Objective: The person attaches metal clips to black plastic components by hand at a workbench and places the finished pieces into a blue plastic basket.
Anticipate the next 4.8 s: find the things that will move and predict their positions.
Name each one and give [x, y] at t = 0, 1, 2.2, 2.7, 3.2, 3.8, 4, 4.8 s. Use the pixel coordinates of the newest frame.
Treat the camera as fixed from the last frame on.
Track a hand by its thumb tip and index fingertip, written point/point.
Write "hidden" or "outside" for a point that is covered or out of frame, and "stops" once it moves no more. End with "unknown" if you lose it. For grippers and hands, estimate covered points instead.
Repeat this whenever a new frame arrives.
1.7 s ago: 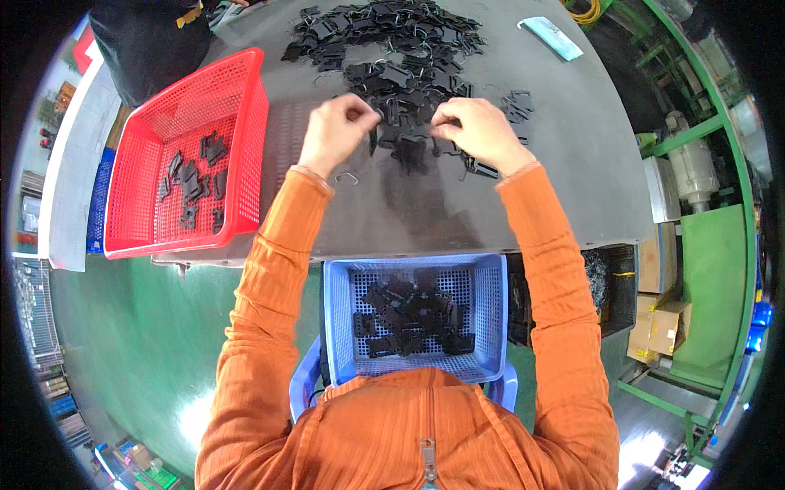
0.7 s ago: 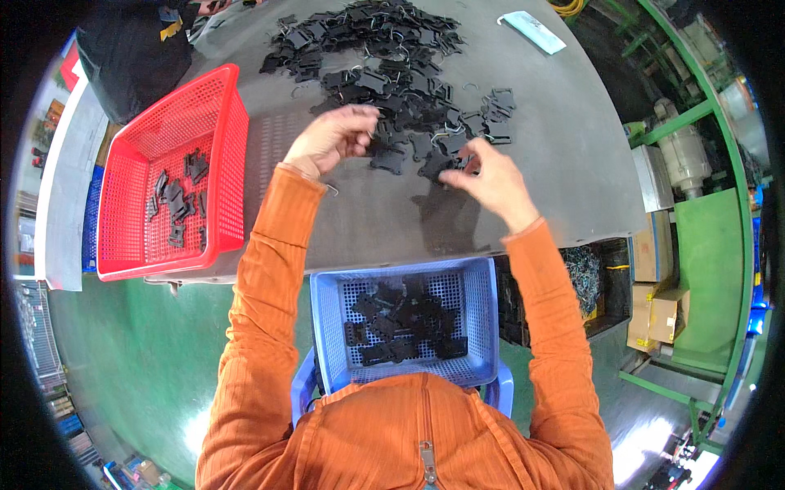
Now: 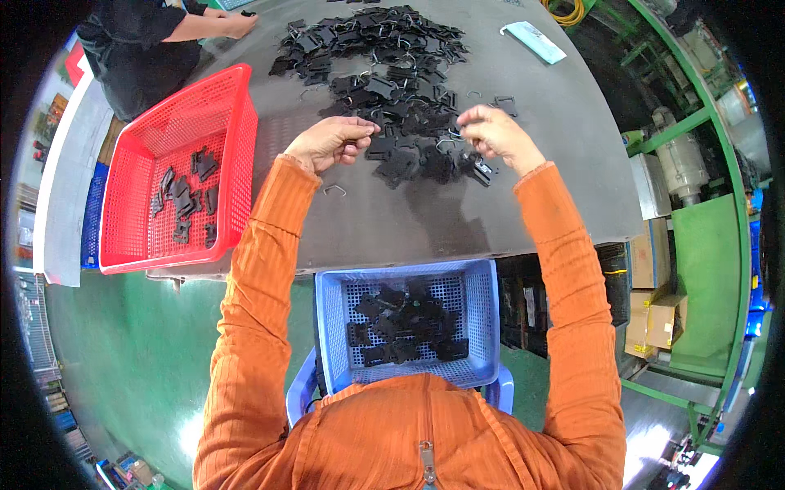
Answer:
black plastic buckle piece: hidden hidden hidden hidden hidden [332, 175] [365, 202] hidden
black plastic buckle piece: hidden hidden [379, 158] [378, 168] [384, 179] [388, 198] [385, 214] hidden
left hand: [368, 125]/[373, 132] [376, 92]/[370, 90] [356, 121]/[361, 112] [326, 158]/[335, 147] [360, 167]/[373, 151] [326, 178]/[327, 167] [355, 197]/[359, 183] [363, 182]/[363, 153]
right hand: [461, 133]/[458, 123] [460, 123]/[461, 118] [408, 163]/[411, 152] [394, 157]/[389, 147] [383, 170]/[392, 170] [393, 208]/[395, 186] [396, 230]/[394, 200] [415, 213]/[424, 182]

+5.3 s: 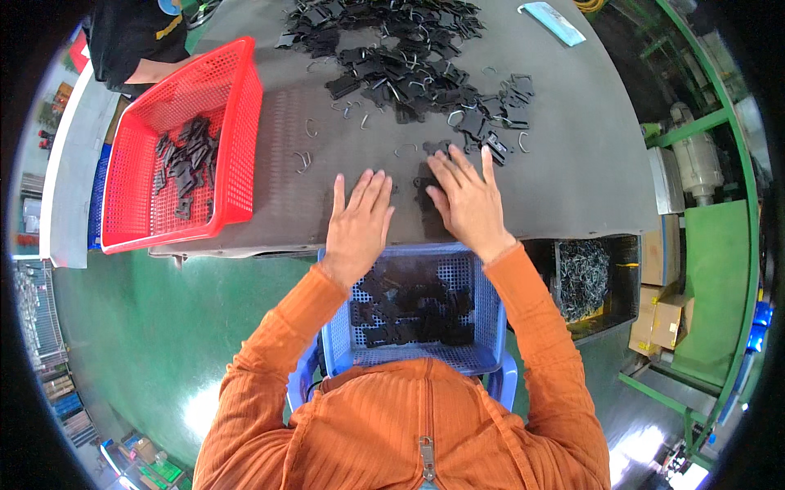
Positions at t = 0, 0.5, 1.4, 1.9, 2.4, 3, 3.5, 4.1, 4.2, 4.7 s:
black plastic buckle piece: [520, 86] [520, 86] [520, 86] [520, 86] [520, 86] [520, 86] [522, 85] [507, 74] [504, 72] [525, 106]
black plastic buckle piece: [497, 147] [496, 131] [495, 105] [478, 121] [472, 126] [438, 169] hidden hidden hidden hidden
left hand: [390, 208]/[387, 179] [416, 164]/[419, 137] [399, 150]/[402, 134] [397, 152]/[402, 137] [396, 152]/[403, 135] [391, 152]/[399, 134] [472, 228]/[485, 190] [454, 184]/[470, 174] [443, 172]/[455, 163] [440, 171]/[451, 162]
right hand: [434, 188]/[436, 159] [468, 150]/[478, 124] [497, 109]/[505, 105] [496, 125]/[492, 123] [467, 138]/[474, 114] [442, 172]/[441, 151] [526, 81]/[528, 80] [498, 77]/[505, 74] [509, 63]/[516, 68] [538, 86]/[544, 95]

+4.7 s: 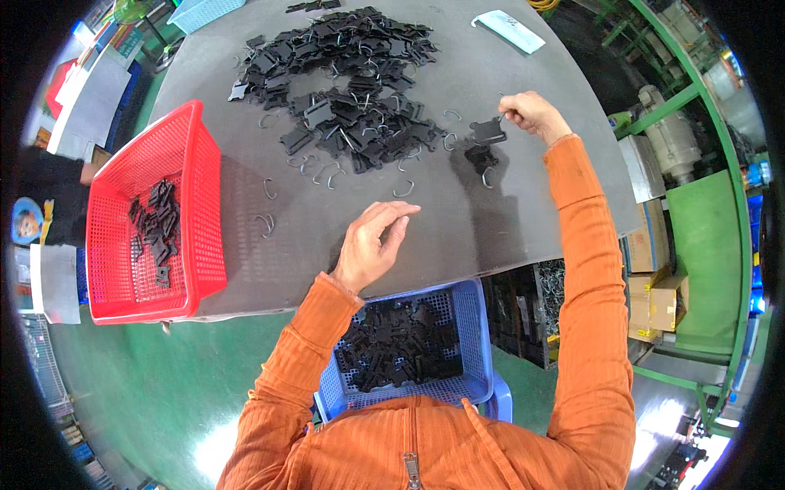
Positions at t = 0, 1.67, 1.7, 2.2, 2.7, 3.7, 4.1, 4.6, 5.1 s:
black plastic buckle piece: [481, 158] [501, 232] [503, 222] hidden hidden hidden hidden hidden hidden
left hand: [402, 220]/[413, 209] [461, 142]/[446, 134] [456, 137]/[442, 131] [389, 177]/[386, 170] [337, 126]/[335, 122] [334, 121]/[328, 122] [320, 112]/[318, 101] [389, 134]/[379, 118] [371, 115]/[364, 105]
right hand: [500, 106]/[507, 114] [480, 227]/[484, 209] [482, 216]/[488, 196] [398, 128]/[400, 121] [417, 111]/[416, 108] [392, 90]/[399, 89] [434, 95]/[435, 87] [473, 128]/[489, 107] [430, 198]/[438, 181]

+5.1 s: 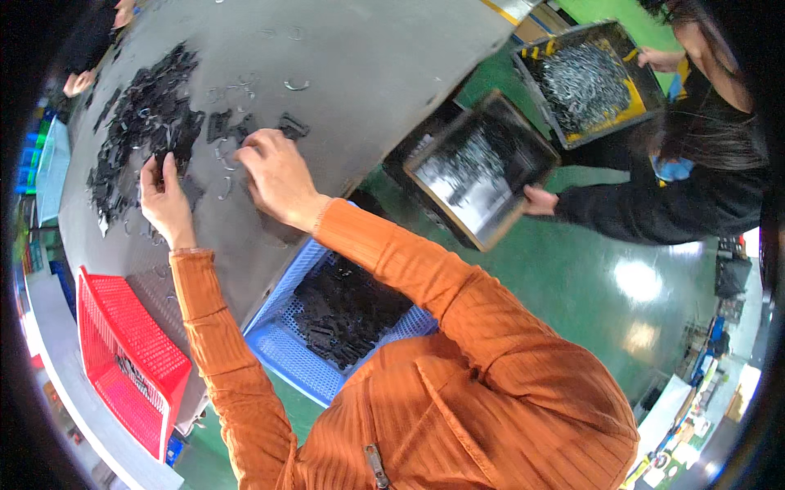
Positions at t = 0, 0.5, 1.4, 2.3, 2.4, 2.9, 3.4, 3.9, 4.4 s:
black plastic buckle piece: hidden hidden hidden [170, 143] [170, 143] [194, 121] [195, 102] hidden hidden
black plastic buckle piece: hidden hidden hidden [179, 201] [179, 201] [179, 201] [179, 201] [179, 201] [198, 190]
black plastic buckle piece: hidden hidden hidden hidden [177, 164] [177, 164] [177, 164] [177, 164] [209, 137]
left hand: [169, 159]/[162, 155] [171, 204]/[177, 214] [181, 216]/[180, 209] [249, 271]/[261, 275] [229, 262]/[242, 264] [186, 210]/[181, 207] [165, 221]/[173, 217] [207, 230]/[206, 226] [206, 191]/[192, 188]
right hand: [253, 173]/[245, 156] [232, 132]/[226, 119] [249, 149]/[256, 103] [316, 285]/[292, 260] [263, 247]/[248, 227] [210, 124]/[212, 106] [204, 117]/[198, 99] [223, 201]/[217, 189] [205, 150]/[215, 141]

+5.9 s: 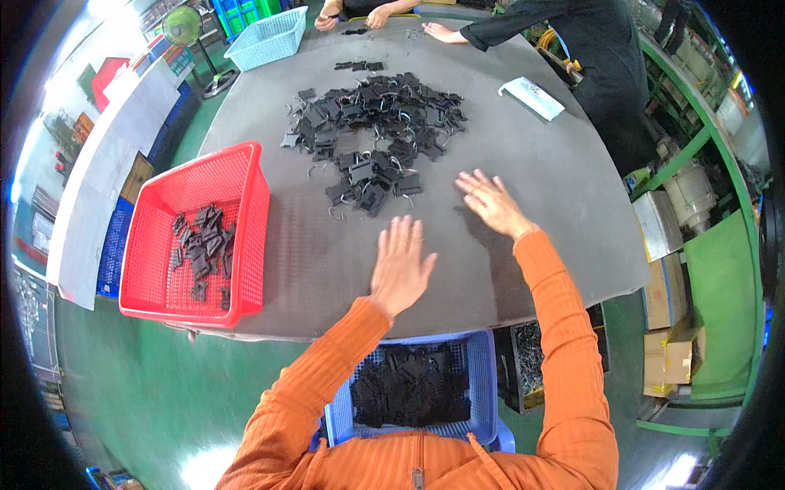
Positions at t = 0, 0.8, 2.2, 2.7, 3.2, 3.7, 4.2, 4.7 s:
right hand: [467, 199]/[461, 181] [485, 211]/[483, 192] [500, 203]/[504, 183] [567, 278]/[572, 261] [571, 289]/[579, 275] [440, 198]/[442, 189] [466, 198]/[466, 193] [493, 199]/[486, 190]

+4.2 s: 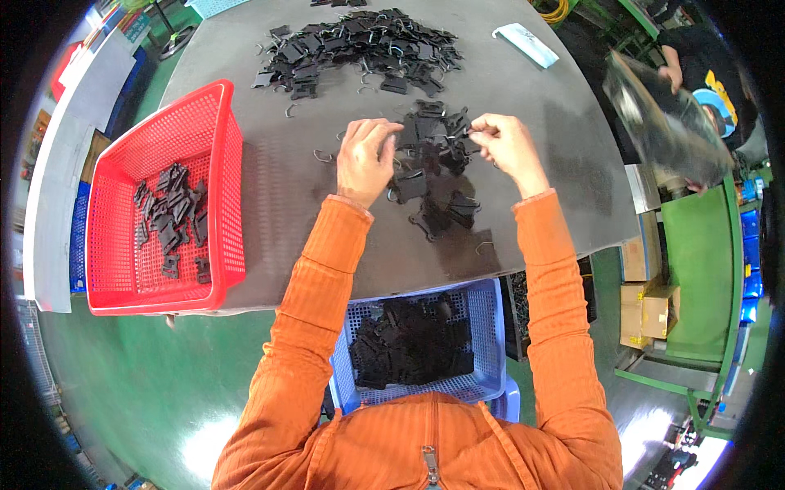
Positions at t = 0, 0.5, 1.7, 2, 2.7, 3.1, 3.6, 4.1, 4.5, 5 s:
black plastic buckle piece: [411, 185] [411, 185] [411, 185] [411, 185] [411, 185] [411, 185] [435, 192] [434, 217] [432, 237] [430, 262]
left hand: [389, 138]/[398, 128] [384, 141]/[393, 131] [412, 156]/[415, 151] [375, 128]/[378, 125] [407, 148]/[412, 145] [391, 136]/[395, 143] [368, 131]/[368, 121] [447, 216]/[441, 176] [437, 269]/[447, 234] [375, 179]/[370, 150]
right hand: [472, 137]/[471, 132] [503, 140]/[496, 130] [528, 153]/[525, 147] [509, 148]/[500, 136] [434, 160]/[431, 151] [427, 154]/[429, 151] [442, 177]/[445, 167] [497, 169]/[511, 149] [484, 178]/[500, 155] [401, 133]/[410, 134]

